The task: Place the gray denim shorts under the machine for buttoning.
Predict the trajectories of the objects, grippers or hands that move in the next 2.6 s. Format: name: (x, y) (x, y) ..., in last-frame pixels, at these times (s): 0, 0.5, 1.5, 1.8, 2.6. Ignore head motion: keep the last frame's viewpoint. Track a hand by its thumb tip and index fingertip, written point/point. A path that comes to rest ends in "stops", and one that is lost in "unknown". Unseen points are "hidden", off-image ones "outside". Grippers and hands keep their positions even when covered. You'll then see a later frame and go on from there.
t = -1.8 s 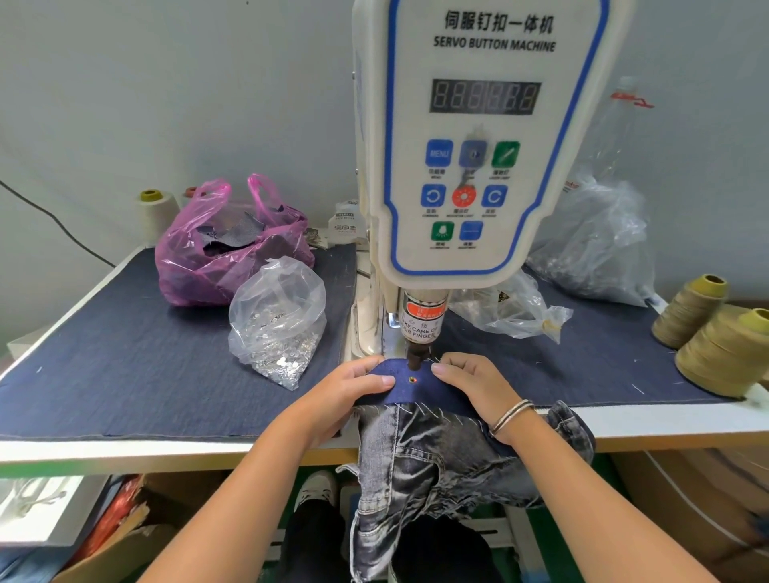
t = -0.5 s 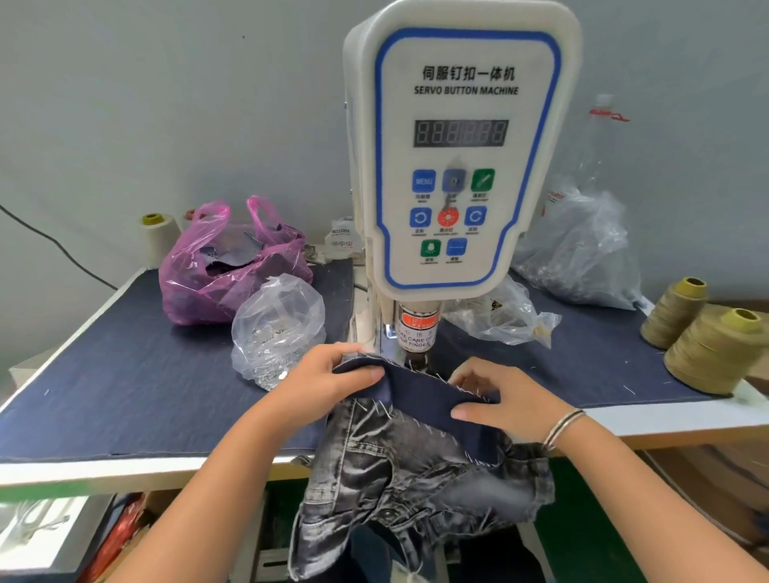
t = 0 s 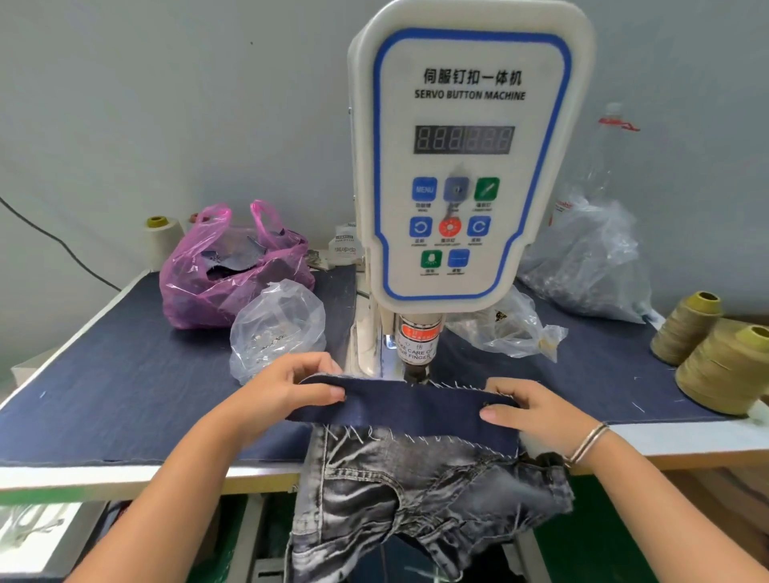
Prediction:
gray denim shorts: (421, 495) (421, 507) (232, 450) (201, 384) (118, 351)
navy fabric strip: (406, 409) (393, 418) (253, 310) (248, 241) hidden
left hand: (345, 399)/(326, 397) (315, 414)/(327, 395) (234, 312)/(245, 324) (219, 256)/(194, 213) outside/(9, 288)
right hand: (472, 414)/(496, 420) (453, 413)/(464, 420) (239, 438)/(309, 319) (232, 305)/(214, 288) (179, 348)/(278, 312)

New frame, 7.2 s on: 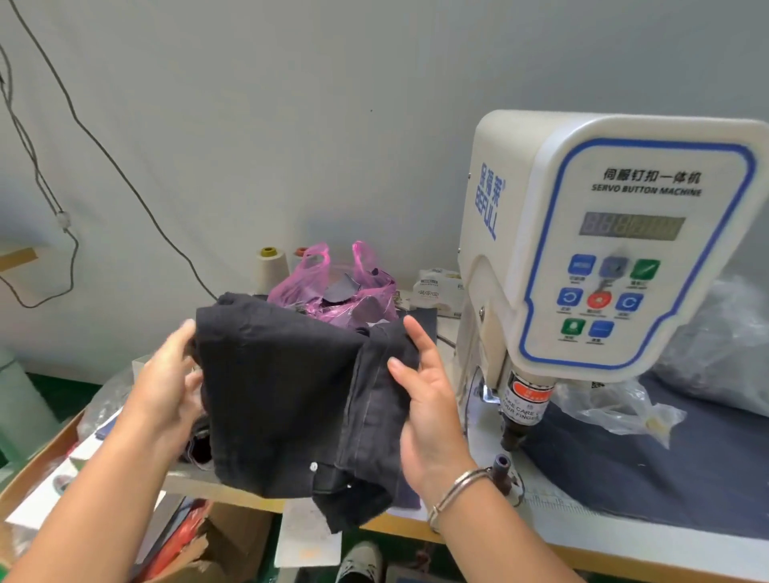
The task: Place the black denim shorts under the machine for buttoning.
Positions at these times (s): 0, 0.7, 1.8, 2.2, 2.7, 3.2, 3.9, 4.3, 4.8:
black denim shorts: (306, 397) (280, 393) (246, 383) (242, 386) (244, 384) (244, 386) (260, 397) stops
small silver rivet tack: hidden hidden hidden hidden hidden hidden (424, 415) (455, 427) (476, 444)
left hand: (205, 313)/(223, 316) (216, 352)/(233, 322) (275, 383)/(283, 381) (262, 379)/(275, 365) (268, 377)/(279, 369) (270, 377)/(280, 370) (421, 416)/(425, 413) (460, 437)/(460, 434) (473, 446)/(478, 457)
right hand: (383, 362)/(396, 317) (387, 359)/(369, 361) (394, 377)/(392, 382) (397, 386)/(373, 379) (387, 376)/(382, 378) (368, 366)/(372, 372) (424, 418)/(413, 422) (456, 426)/(453, 444) (524, 508)/(514, 488)

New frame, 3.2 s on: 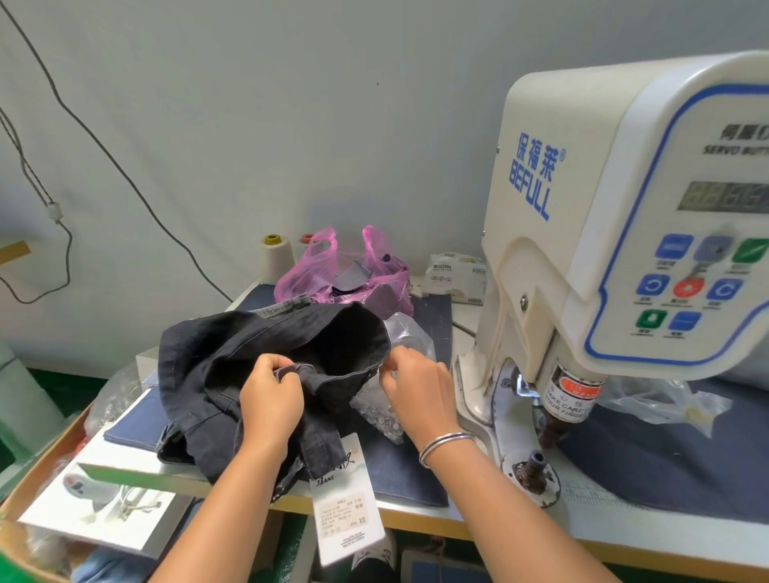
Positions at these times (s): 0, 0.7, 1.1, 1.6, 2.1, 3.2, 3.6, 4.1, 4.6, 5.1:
black denim shorts: (258, 385) (275, 396) stops
small silver rivet tack: hidden (456, 412) (492, 425) (510, 440) (543, 452) (538, 453) hidden hidden hidden hidden
left hand: (283, 372)/(294, 365) (452, 414)/(455, 410) (499, 437)/(497, 432) (507, 443)/(514, 455) (545, 451)/(540, 463) (533, 448)/(546, 451) (499, 427)/(530, 433) (472, 424)/(501, 426) stops
right hand: (387, 358)/(390, 364) (456, 416)/(445, 421) (492, 424)/(490, 444) (570, 510)/(553, 486) (591, 429)/(589, 426) (602, 409)/(599, 405) (647, 360)/(646, 377) (645, 367)/(640, 364) (617, 351)/(619, 344) (615, 363)/(624, 351)

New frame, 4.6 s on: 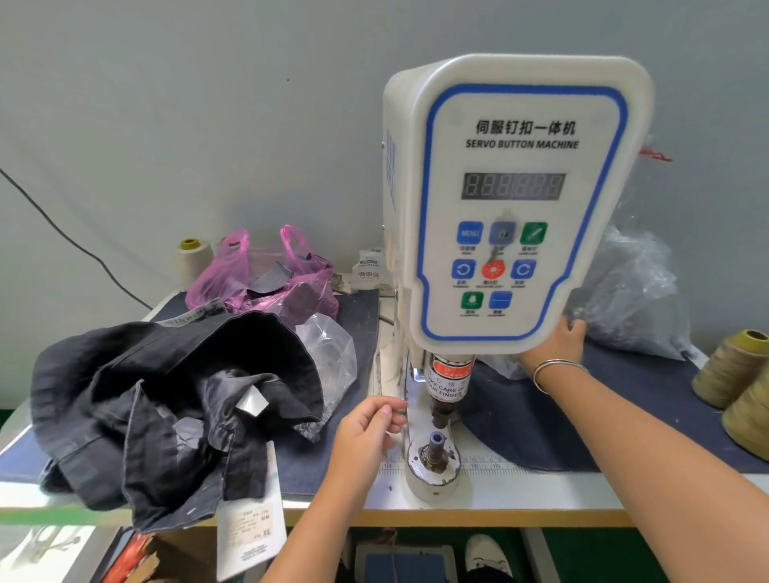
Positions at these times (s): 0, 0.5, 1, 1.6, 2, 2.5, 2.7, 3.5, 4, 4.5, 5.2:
small metal button cap: hidden hidden hidden (469, 426) (458, 435) (450, 423) (455, 420) (460, 421) (440, 425) stops
left hand: (384, 410)/(408, 409) (383, 409)/(408, 408) (391, 409)/(414, 408) (427, 421)/(425, 421) (457, 452)/(456, 447) (426, 429)/(434, 436) (434, 422)/(443, 424) (437, 419)/(447, 421) (435, 415)/(443, 428) (435, 421)/(447, 428) (432, 421)/(443, 426)
right hand: (523, 331)/(526, 324) (522, 342)/(530, 330) (527, 339)/(531, 329) (467, 424)/(460, 439) (457, 435)/(458, 458) (449, 421)/(442, 443) (459, 416)/(448, 429) (463, 419)/(454, 430) (447, 427)/(437, 423) (448, 427)/(438, 423) (445, 428)/(434, 417)

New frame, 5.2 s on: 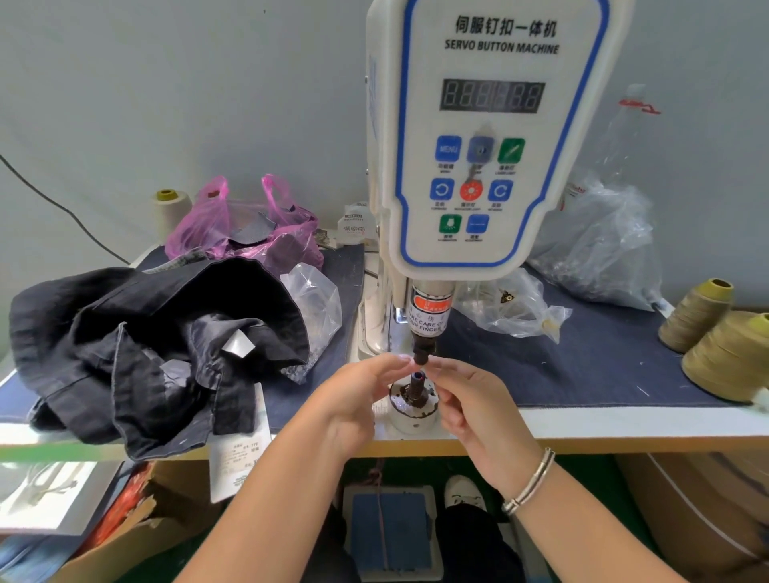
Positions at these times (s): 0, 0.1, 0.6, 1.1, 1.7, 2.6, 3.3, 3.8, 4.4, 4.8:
black denim shorts: (159, 349) (159, 349) (159, 349) (145, 355) (109, 342) (187, 342) (208, 309) (201, 314) (176, 238) (176, 290)
left hand: (413, 359)/(424, 365) (412, 360)/(422, 366) (421, 361)/(423, 366) (279, 346)/(270, 304) (183, 249)/(194, 234) (239, 275)/(230, 243) (183, 184)/(178, 191) (246, 247)/(249, 230) (151, 89)/(150, 86) (84, 151)/(86, 156)
right hand: (425, 366)/(415, 357) (427, 368)/(414, 360) (435, 381)/(420, 370) (306, 413)/(288, 420) (231, 290)/(200, 301) (280, 239)/(244, 250) (318, 244)/(283, 237) (314, 228)/(258, 236) (245, 216)/(233, 208) (266, 296)/(251, 291)

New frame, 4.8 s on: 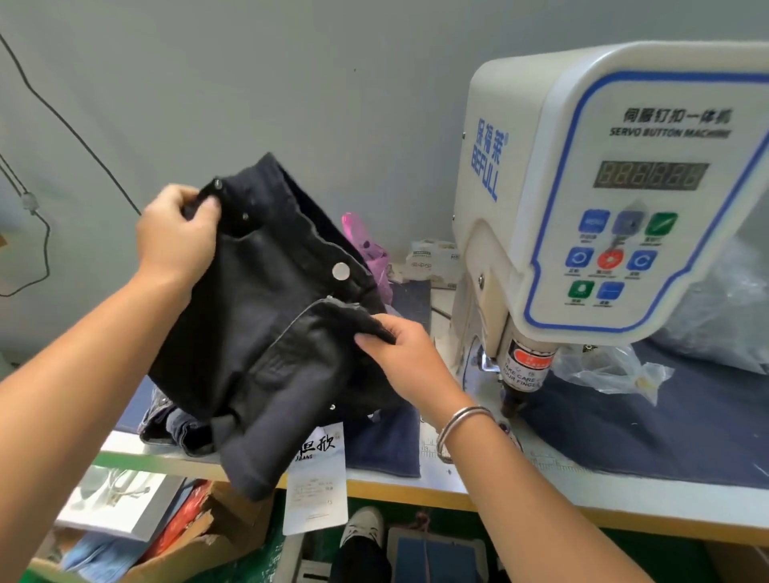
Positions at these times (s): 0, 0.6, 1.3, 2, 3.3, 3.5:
black denim shorts: (276, 325) (282, 346) (282, 294) (275, 299) (315, 377) (314, 366)
left hand: (214, 199)/(214, 203) (322, 266)/(328, 274) (254, 142)/(288, 168) (216, 166)/(245, 174) (377, 299)/(353, 287) (351, 255)/(354, 247)
right hand: (355, 335)/(343, 329) (342, 315)/(331, 319) (321, 312)/(328, 283) (285, 310)/(293, 295) (372, 302)/(374, 287) (365, 312)/(382, 279)

